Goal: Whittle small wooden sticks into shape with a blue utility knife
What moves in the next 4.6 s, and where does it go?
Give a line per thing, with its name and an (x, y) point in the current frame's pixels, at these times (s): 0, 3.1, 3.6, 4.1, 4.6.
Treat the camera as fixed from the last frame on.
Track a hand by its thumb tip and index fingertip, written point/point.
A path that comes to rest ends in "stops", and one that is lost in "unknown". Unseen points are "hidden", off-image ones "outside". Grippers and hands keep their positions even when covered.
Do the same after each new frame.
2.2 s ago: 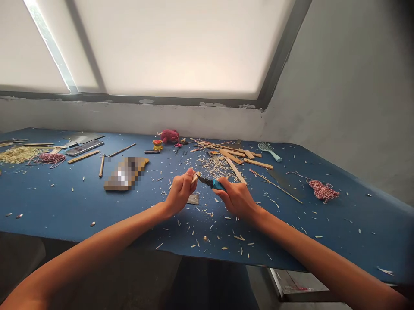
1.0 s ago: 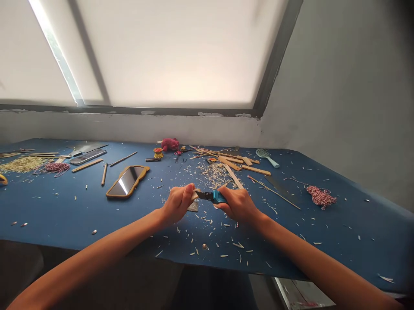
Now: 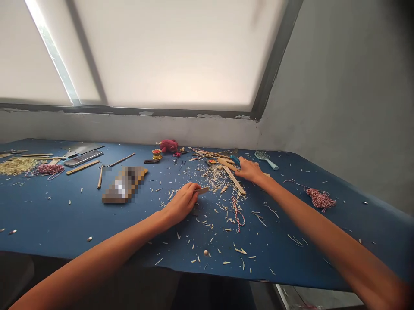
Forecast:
blue utility knife: (237, 161) (256, 161) (238, 171) (236, 172) (235, 174)
long thin wooden stick: (123, 159) (147, 148) (222, 178) (219, 182) (215, 179)
wide flat tan wooden slat: (227, 164) (209, 180) stops
left hand: (200, 192)/(202, 193) (150, 152)/(151, 155) (209, 196)/(209, 196) (209, 202)/(208, 204) (209, 198)/(209, 200)
right hand: (237, 172)/(238, 164) (238, 169)/(246, 166) (220, 175)/(230, 176) (219, 179)/(229, 178) (216, 181)/(229, 181)

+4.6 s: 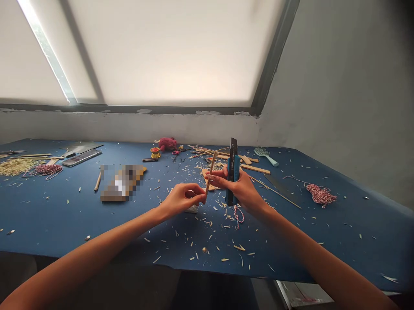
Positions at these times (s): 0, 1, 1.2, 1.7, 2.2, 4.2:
blue utility knife: (233, 171) (233, 170) (235, 170) (231, 173) (231, 176) (275, 163)
long thin wooden stick: (210, 176) (209, 177) (215, 179) (214, 192) (210, 182) (293, 219)
left hand: (207, 196)/(207, 198) (206, 200)/(207, 198) (208, 198)/(213, 198) (217, 208)/(218, 199) (208, 199)/(208, 195) (198, 191)/(199, 188)
right hand: (213, 178)/(227, 178) (216, 178)/(227, 178) (220, 174)/(228, 176) (212, 180)/(223, 182) (210, 189)/(222, 187) (259, 171)/(266, 170)

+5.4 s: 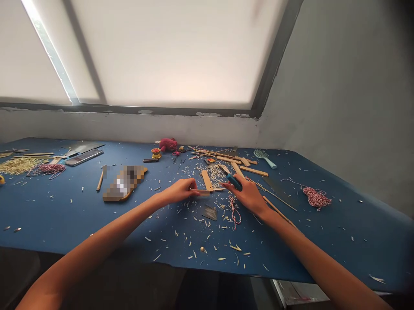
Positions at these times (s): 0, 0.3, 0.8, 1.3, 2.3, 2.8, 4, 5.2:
blue utility knife: (233, 181) (231, 178) (221, 185) (217, 187) (221, 187) (223, 183) (215, 178) (245, 162)
short flat pale wooden stick: (202, 192) (204, 182) (201, 181) (204, 183) (206, 182) (205, 181) (200, 175) (191, 176)
left hand: (202, 193)/(199, 192) (205, 186)/(208, 189) (204, 184)/(208, 190) (209, 190)/(213, 196) (208, 189)/(208, 194) (201, 188)/(200, 189) (202, 177)/(201, 183) (193, 179)/(192, 185)
right hand: (226, 185)/(229, 183) (224, 183)/(229, 182) (218, 189)/(223, 189) (216, 191)/(221, 192) (219, 192)/(225, 189) (229, 183)/(236, 182) (212, 182)/(220, 182) (241, 160)/(246, 164)

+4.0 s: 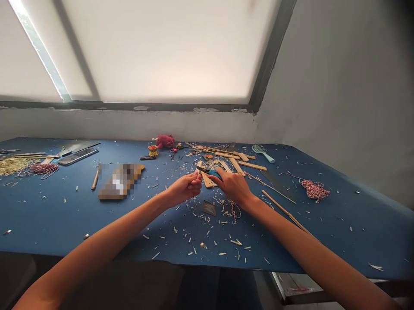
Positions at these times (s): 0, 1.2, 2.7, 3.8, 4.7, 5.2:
blue utility knife: (214, 173) (244, 157) (215, 174) (241, 152) (227, 173) (226, 173)
short flat pale wooden stick: (199, 171) (189, 171) (199, 170) (196, 172) (209, 183) (208, 185)
left hand: (200, 172)/(200, 178) (191, 175)/(191, 181) (201, 173)/(200, 181) (196, 172)/(199, 179) (120, 166)/(114, 172) unknown
right hand: (211, 177)/(218, 177) (240, 154)/(244, 159) (213, 179)/(219, 177) (242, 151)/(243, 166) (211, 176)/(222, 176) (209, 177)/(222, 178)

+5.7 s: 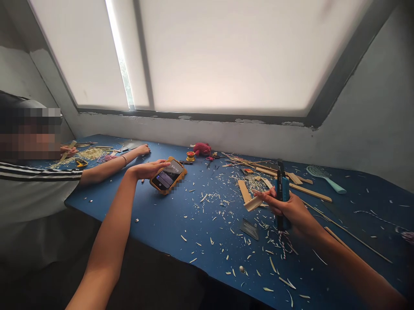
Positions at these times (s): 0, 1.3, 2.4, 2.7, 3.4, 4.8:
blue utility knife: (282, 194) (280, 195) (279, 189) (280, 187) (256, 191) (305, 173)
short flat pale wooden stick: (256, 201) (254, 205) (252, 196) (254, 188) (239, 177) (230, 159)
phone in yellow case: (168, 176) (173, 159) (167, 172) stops
left hand: (168, 165)/(170, 166) (171, 167)/(175, 153) (244, 181)/(249, 194) (259, 191)/(257, 200) (244, 179)/(241, 189) (231, 161)/(230, 166)
right hand: (261, 194)/(274, 198) (258, 196)/(273, 199) (258, 188)/(272, 192) (264, 179)/(270, 189) (251, 189)/(255, 191) (312, 174)/(310, 182)

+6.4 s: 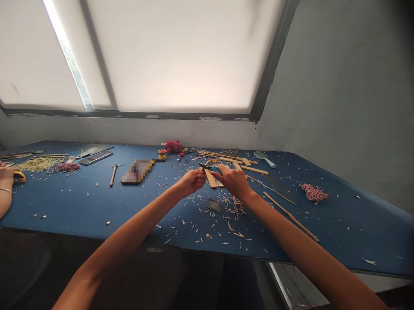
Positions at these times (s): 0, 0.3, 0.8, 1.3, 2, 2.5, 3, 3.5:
blue utility knife: (215, 170) (217, 168) (256, 160) (226, 164) (215, 172) (220, 169) (265, 158) (219, 170)
short flat pale wooden stick: (203, 168) (204, 167) (180, 162) (191, 162) (202, 170) (202, 171) (193, 165) (198, 165)
left hand: (204, 168)/(201, 173) (205, 170)/(199, 170) (182, 169)/(176, 169) (194, 162)/(193, 167) (204, 170)/(202, 177) (205, 168)/(203, 174) (196, 165)/(193, 171) (201, 169)/(203, 172)
right hand: (212, 173)/(220, 172) (214, 171)/(222, 167) (248, 158)/(255, 167) (222, 166)/(228, 167) (212, 177)/(220, 174) (217, 172)/(225, 169) (257, 152)/(258, 162) (216, 173)/(222, 172)

